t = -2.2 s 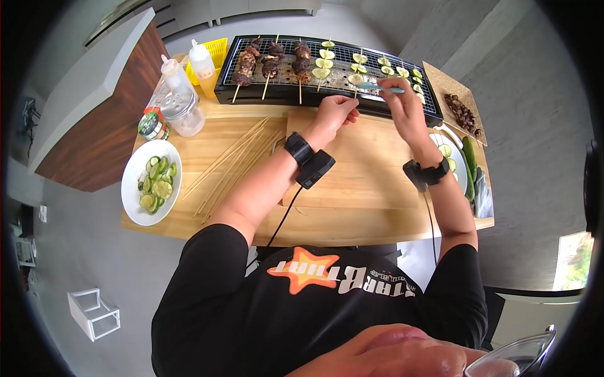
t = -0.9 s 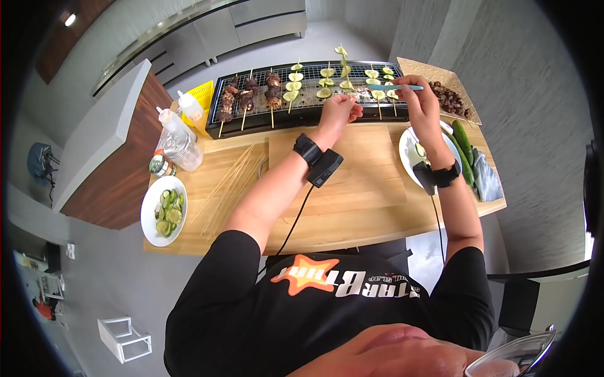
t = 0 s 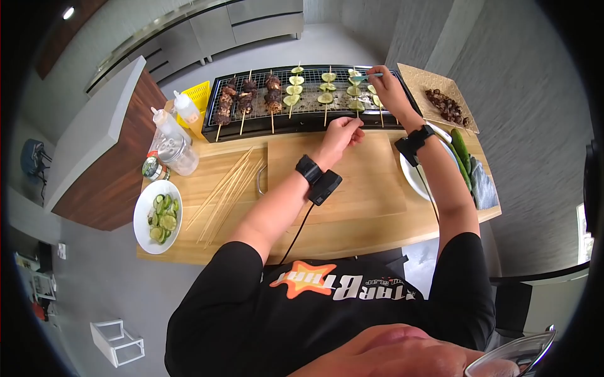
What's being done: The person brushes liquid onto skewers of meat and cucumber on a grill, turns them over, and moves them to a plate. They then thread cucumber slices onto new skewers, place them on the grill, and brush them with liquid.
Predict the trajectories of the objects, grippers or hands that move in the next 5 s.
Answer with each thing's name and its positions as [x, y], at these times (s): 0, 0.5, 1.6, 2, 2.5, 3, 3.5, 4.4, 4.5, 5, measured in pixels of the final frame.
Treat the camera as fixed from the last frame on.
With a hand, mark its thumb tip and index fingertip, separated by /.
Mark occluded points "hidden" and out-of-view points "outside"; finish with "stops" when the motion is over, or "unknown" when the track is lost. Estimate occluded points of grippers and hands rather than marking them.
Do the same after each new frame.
light blue basting brush: [366, 77] [371, 104] [428, 159] [478, 225] [476, 173] [404, 140] [392, 135] [369, 87] [373, 96] [390, 76]
cucumber slice skewer: [355, 91] [352, 92] [380, 96] [449, 157] [444, 161] hidden hidden hidden hidden hidden
cucumber slice skewer: [375, 92] [375, 92] [375, 92] [375, 92] [375, 92] [376, 90] [355, 90] [352, 87] [352, 88] [356, 83]
right hand: [373, 76]/[373, 73] [380, 100]/[376, 100] [411, 132]/[405, 139] [468, 194]/[464, 201] [461, 165]/[465, 172] [379, 121]/[381, 128] [364, 109]/[368, 122] [367, 73]/[371, 81] [368, 81]/[373, 91] [389, 69]/[390, 73]

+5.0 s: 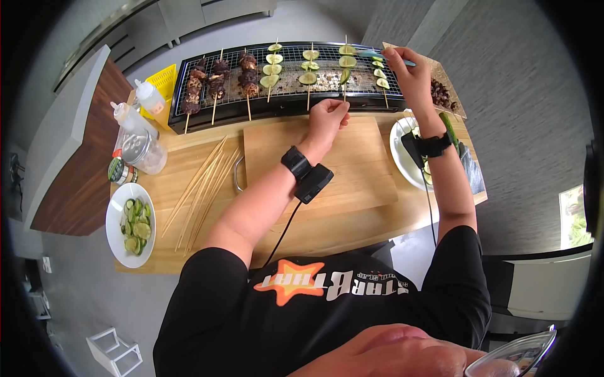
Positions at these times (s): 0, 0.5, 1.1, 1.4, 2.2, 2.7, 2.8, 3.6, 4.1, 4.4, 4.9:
light blue basting brush: [387, 57] [370, 60] [371, 81] [392, 118] [463, 150] [462, 153] [435, 130] [370, 103] [383, 54] [363, 65] [388, 80]
cucumber slice skewer: [346, 63] [349, 69] [347, 69] [350, 69] [440, 107] [449, 155] [449, 155] hidden hidden hidden hidden
cucumber slice skewer: [379, 73] [379, 73] [379, 73] [379, 73] [379, 73] [379, 73] [379, 73] [348, 75] [346, 75] [344, 75] [340, 69]
left hand: [349, 104]/[349, 108] [349, 104]/[350, 109] [350, 106]/[351, 110] [352, 108]/[358, 111] [355, 113]/[360, 118] [356, 114]/[361, 120] [355, 112]/[360, 119] [352, 102]/[360, 115] [345, 102]/[351, 111] [343, 100]/[349, 109] [346, 101]/[346, 108]
right hand: [388, 50]/[386, 54] [370, 60]/[371, 58] [376, 76]/[373, 76] [371, 82]/[368, 94] [450, 147]/[451, 146] [448, 150]/[451, 151] [422, 129]/[426, 131] [358, 100]/[365, 106] [386, 38]/[383, 49] [364, 59]/[368, 64] [398, 63]/[391, 75]

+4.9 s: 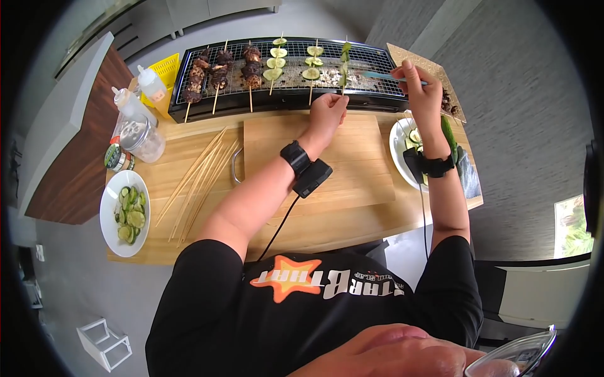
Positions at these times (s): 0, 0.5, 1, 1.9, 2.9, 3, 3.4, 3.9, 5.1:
light blue basting brush: [393, 78] [382, 55] [368, 69] [388, 126] [468, 207] [466, 211] [473, 178] [377, 49] [362, 57]
cucumber slice skewer: [344, 66] [345, 69] [345, 69] [348, 70] [435, 147] [434, 148] [446, 155] hidden hidden
left hand: [348, 98]/[349, 105] [345, 100]/[349, 102] [345, 100]/[349, 104] [352, 103]/[356, 101] [351, 105]/[357, 111] [351, 105]/[356, 111] [331, 97]/[339, 104] [312, 97]/[299, 94] [307, 91]/[309, 101]
right hand: [403, 63]/[395, 74] [386, 58]/[385, 53] [373, 66]/[372, 64] [369, 93]/[369, 107] [455, 179]/[452, 186] [451, 181]/[450, 188] [486, 149]/[469, 153] [382, 46]/[378, 43] [362, 61]/[359, 57]

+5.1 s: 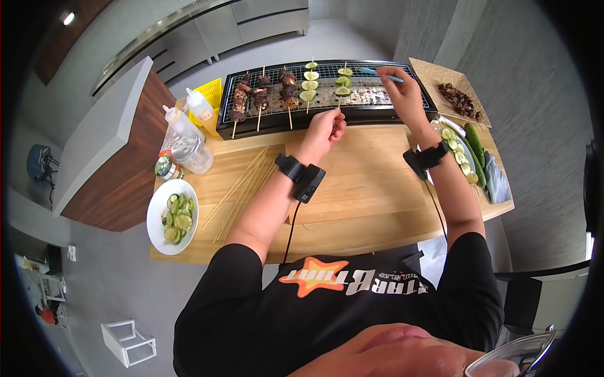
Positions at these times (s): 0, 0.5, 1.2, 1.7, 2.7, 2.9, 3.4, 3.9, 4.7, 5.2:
light blue basting brush: [381, 74] [360, 97] [384, 130] [473, 167] [415, 131] [374, 83] [324, 76] [337, 87] [401, 108] [374, 114]
cucumber slice skewer: [343, 82] [342, 83] [343, 84] [436, 127] hidden hidden hidden hidden hidden hidden
left hand: [338, 109]/[341, 118] [344, 115]/[348, 124] [362, 131]/[366, 133] [362, 131]/[364, 134] [326, 109]/[314, 105] [330, 117]/[317, 113] [331, 119]/[319, 120] [332, 116]/[321, 116] [331, 115]/[329, 103] [339, 120]/[339, 102]
right hand: [382, 78]/[379, 74] [366, 97]/[362, 92] [358, 115]/[363, 121] [463, 168]/[464, 166] [417, 101]/[409, 115] [382, 72]/[375, 76] [327, 78]/[325, 75] [345, 90]/[338, 86] [412, 110]/[406, 108] [405, 118]/[398, 115]

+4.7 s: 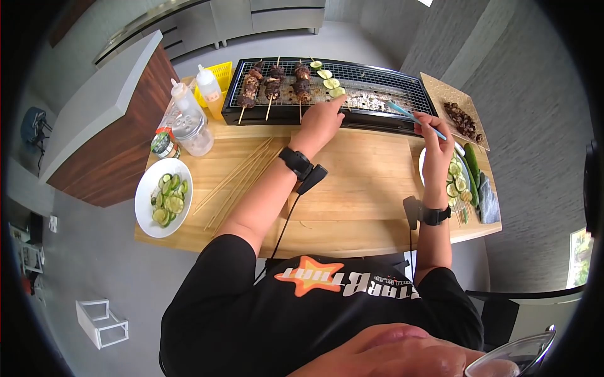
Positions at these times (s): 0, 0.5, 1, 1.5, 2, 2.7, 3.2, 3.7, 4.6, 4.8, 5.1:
light blue basting brush: [415, 120] [385, 121] [389, 123] [388, 123] [386, 124] [386, 124] [386, 124] [401, 118] [368, 72] [371, 70] [380, 71]
cucumber slice skewer: [327, 79] [327, 79] [327, 79] [329, 81] [332, 82] [333, 82] [334, 79] [359, 86] [353, 87] stops
left hand: [343, 116]/[342, 104] [350, 121]/[353, 104] [342, 112]/[333, 108] [341, 112]/[332, 108] [334, 107]/[321, 105] [333, 104]/[323, 114] [332, 100]/[322, 107] [345, 103]/[347, 110] [347, 110]/[343, 115] stops
right hand: [425, 123]/[420, 120] [415, 129]/[408, 126] [418, 132]/[411, 127] [417, 132]/[410, 128] [414, 130]/[406, 126] [412, 130]/[404, 126] [413, 131]/[405, 126] [426, 125]/[418, 121] [370, 67]/[370, 65] [373, 66]/[373, 64] [384, 70]/[382, 69]

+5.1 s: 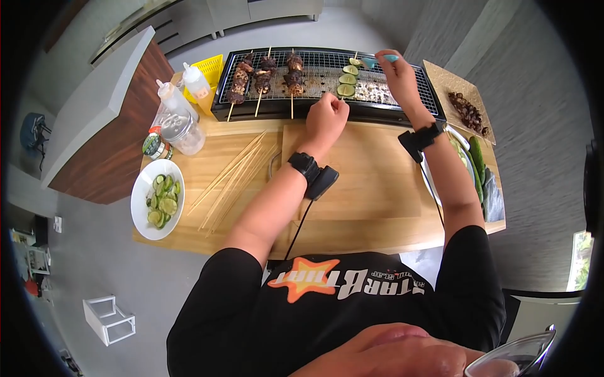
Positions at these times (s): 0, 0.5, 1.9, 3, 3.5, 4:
light blue basting brush: [378, 60] [378, 101] [492, 207] [344, 48] [359, 53] [357, 54]
cucumber slice skewer: [349, 76] [362, 80] [458, 171] stops
grilled meat skewer: [294, 74] [294, 74] [294, 74] [296, 72] [328, 74] [324, 76]
left hand: [342, 103]/[337, 107] [361, 122]/[367, 119] [401, 275]/[403, 275] [290, 103]/[285, 107] [299, 93]/[298, 95] [298, 90]/[296, 94]
right hand: [382, 58]/[380, 57] [369, 107]/[377, 110] [508, 190]/[490, 189] [348, 47]/[345, 44] [359, 47]/[359, 46] [362, 44]/[360, 46]

